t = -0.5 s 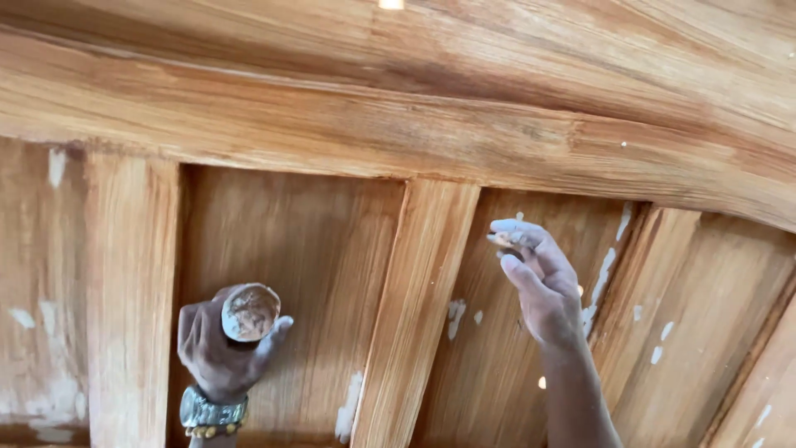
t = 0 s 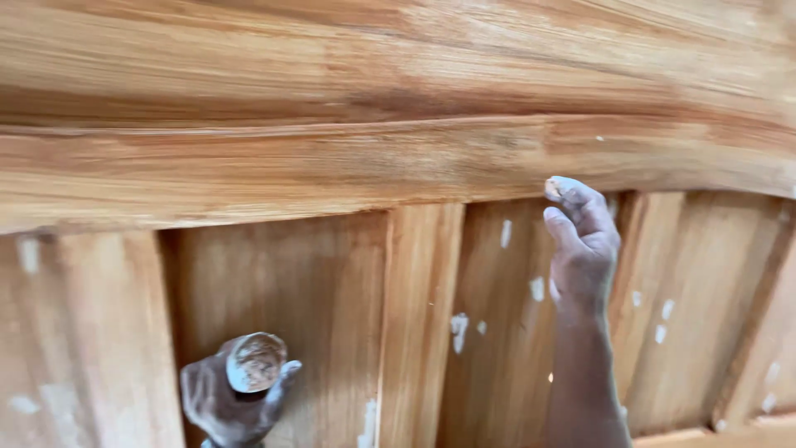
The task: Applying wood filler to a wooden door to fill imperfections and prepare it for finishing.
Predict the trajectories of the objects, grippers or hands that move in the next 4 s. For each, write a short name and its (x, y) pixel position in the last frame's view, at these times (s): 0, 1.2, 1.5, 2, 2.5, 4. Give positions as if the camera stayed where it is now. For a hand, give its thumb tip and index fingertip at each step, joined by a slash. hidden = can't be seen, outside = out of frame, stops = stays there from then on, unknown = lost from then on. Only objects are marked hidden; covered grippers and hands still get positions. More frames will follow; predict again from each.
small white cup of wood filler: (256, 363) (53, 440) outside outside outside outside
left hand: (297, 364)/(254, 346) outside/(64, 413) outside outside outside outside
right hand: (550, 216)/(560, 187) (308, 240)/(307, 210) (138, 281)/(143, 252) outside outside outside

